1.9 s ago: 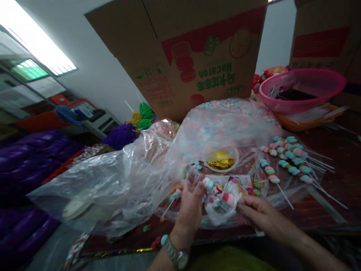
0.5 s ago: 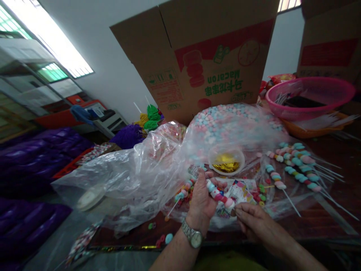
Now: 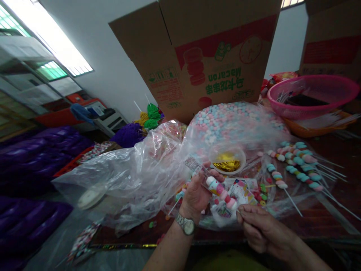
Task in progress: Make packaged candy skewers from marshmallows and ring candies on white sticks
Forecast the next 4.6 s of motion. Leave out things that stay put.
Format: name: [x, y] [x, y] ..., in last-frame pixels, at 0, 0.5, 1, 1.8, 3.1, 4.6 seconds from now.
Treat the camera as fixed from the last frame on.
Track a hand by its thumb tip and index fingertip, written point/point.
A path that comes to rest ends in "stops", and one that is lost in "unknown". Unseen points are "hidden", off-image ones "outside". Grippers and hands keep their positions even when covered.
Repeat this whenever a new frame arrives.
pastel marshmallow skewer: [222, 193] [220, 195] [222, 194] [215, 189] [212, 177] [213, 176]
clear printed candy wrapper: [203, 175] [206, 182] [212, 182] [213, 187] [212, 177] [214, 178]
left hand: [204, 171]/[210, 168] [203, 163]/[207, 172] [212, 175]/[221, 184] [205, 165]/[205, 171] [216, 176]/[226, 185] [215, 190]/[220, 198]
right hand: [237, 211]/[238, 223] [243, 212]/[235, 211] [230, 204]/[232, 217] [238, 213]/[243, 227] [232, 202]/[229, 210] [231, 206]/[229, 212]

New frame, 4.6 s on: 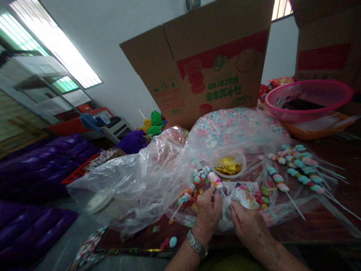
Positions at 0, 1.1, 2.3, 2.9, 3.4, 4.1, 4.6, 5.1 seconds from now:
pastel marshmallow skewer: [214, 179] [232, 204] hidden [220, 205] [199, 217] [212, 214] [216, 215] [219, 222]
clear printed candy wrapper: [215, 181] [235, 200] [236, 217] [222, 202] [199, 217] [212, 215] [215, 218] [218, 225]
gold twist tie: hidden hidden hidden hidden hidden [214, 193] [218, 196] [225, 201]
left hand: [216, 193]/[221, 200] [236, 207]/[236, 208] [240, 226]/[238, 229] [216, 211]/[221, 215] [203, 199]/[206, 206] [217, 196]/[218, 202] [216, 198]/[216, 211] [226, 207]/[226, 218]
right hand: [232, 208]/[231, 215] [252, 201]/[250, 207] [243, 225]/[240, 227] [228, 194]/[234, 205] [224, 168]/[225, 166] [215, 197]/[220, 204] [220, 200]/[223, 207] [225, 208]/[229, 218]

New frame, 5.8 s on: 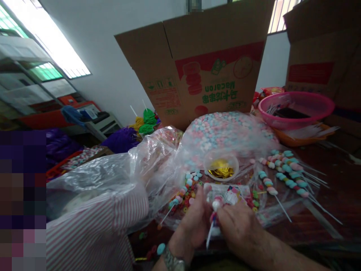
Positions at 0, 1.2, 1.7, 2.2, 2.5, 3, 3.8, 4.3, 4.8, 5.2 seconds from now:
pastel marshmallow skewer: [217, 205] [336, 222] hidden hidden hidden hidden hidden hidden hidden hidden
clear printed candy wrapper: [217, 203] [337, 218] hidden hidden hidden hidden hidden hidden hidden hidden
pastel marshmallow skewer: [267, 183] [267, 183] [267, 183] [267, 183] [267, 183] [268, 181] [261, 203] [243, 211] [243, 216] [242, 217]
clear printed candy wrapper: hidden [236, 200] [239, 201] [235, 194] [240, 198] [238, 200] [231, 204] [237, 209] [242, 210] [243, 212]
left hand: [199, 185]/[215, 184] [234, 207]/[230, 212] [230, 196]/[231, 192] [232, 203]/[236, 204] [235, 210]/[235, 213] [229, 202]/[230, 206] [227, 199]/[230, 201] [249, 227]/[234, 211] [257, 231]/[245, 213] [257, 248]/[251, 197]
right hand: [224, 213]/[219, 214] [296, 214]/[300, 215] unknown

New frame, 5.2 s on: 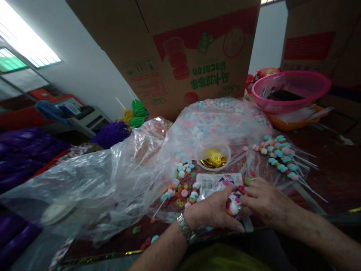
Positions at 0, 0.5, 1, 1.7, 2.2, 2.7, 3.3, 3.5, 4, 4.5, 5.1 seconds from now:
pastel marshmallow skewer: [233, 205] [222, 203] [215, 204] [220, 209] [215, 221] [206, 229] [190, 202] [185, 214] [184, 217] [187, 220] [183, 237]
clear printed candy wrapper: [233, 202] [227, 198] [224, 195] [223, 197] [217, 217] [206, 232] [191, 202] [186, 214] [185, 216] [188, 220] [184, 236]
left hand: [245, 237]/[241, 187] [225, 223]/[221, 206] [227, 203]/[228, 209] [225, 204]/[227, 212] [226, 213]/[229, 218] unknown
right hand: [244, 206]/[242, 207] [251, 201]/[236, 196] [240, 187]/[236, 172] [228, 201]/[227, 206] [224, 202]/[226, 212] [228, 207]/[217, 203] [213, 167]/[217, 176] [210, 160]/[211, 156] unknown

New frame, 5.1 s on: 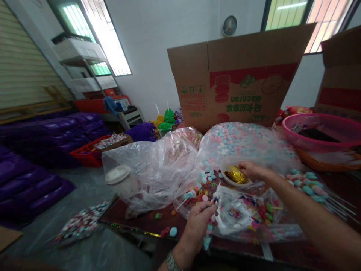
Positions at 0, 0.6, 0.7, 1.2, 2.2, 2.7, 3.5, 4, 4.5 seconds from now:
pastel marshmallow skewer: [210, 226] [221, 237] [224, 237] [219, 243] [229, 189] [332, 231] hidden hidden hidden
clear printed candy wrapper: [210, 226] [220, 242] [223, 241] [218, 245] [230, 187] [333, 228] hidden hidden hidden
gold twist tie: [239, 168] [225, 212] [229, 214] [226, 218] [226, 205] hidden hidden hidden hidden
pastel marshmallow skewer: [313, 208] [313, 208] [313, 208] [313, 208] [313, 208] [313, 208] [313, 208] [313, 208] [314, 199]
clear printed candy wrapper: hidden hidden hidden hidden [254, 200] [250, 203] [239, 197] [246, 194] [243, 192]
left hand: [217, 206]/[217, 213] [229, 220]/[229, 228] [231, 220]/[230, 231] [228, 221]/[223, 238] [225, 198]/[229, 207] [252, 218]/[252, 221] [238, 212]/[235, 209] [244, 211]/[244, 214] [231, 198]/[235, 198]
right hand: [236, 172]/[238, 174] [231, 217]/[228, 189] [233, 218]/[229, 190] [226, 225]/[222, 226] [230, 203]/[232, 216] [309, 235]/[310, 228] [238, 205]/[238, 214] [258, 203]/[262, 219] [331, 217]/[327, 216]

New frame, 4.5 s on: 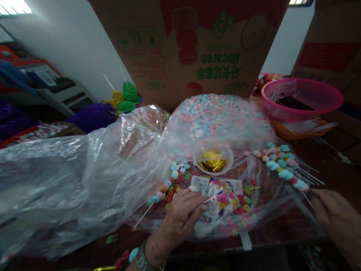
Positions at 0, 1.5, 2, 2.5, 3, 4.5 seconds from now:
pastel marshmallow skewer: [289, 176] [230, 226] [228, 217] [231, 223] [227, 206] [211, 203]
clear printed candy wrapper: [220, 199] [223, 226] [215, 222] [219, 229] [223, 209] [213, 208]
left hand: [205, 208]/[210, 204] outside/[239, 206] [206, 238]/[205, 230] [222, 259]/[221, 240] [219, 197]/[202, 172] [201, 212]/[199, 191]
right hand: [309, 197]/[303, 195] [248, 226]/[239, 221] [260, 217]/[247, 214] [264, 224]/[252, 220] [243, 216]/[238, 222] [233, 215]/[241, 229]

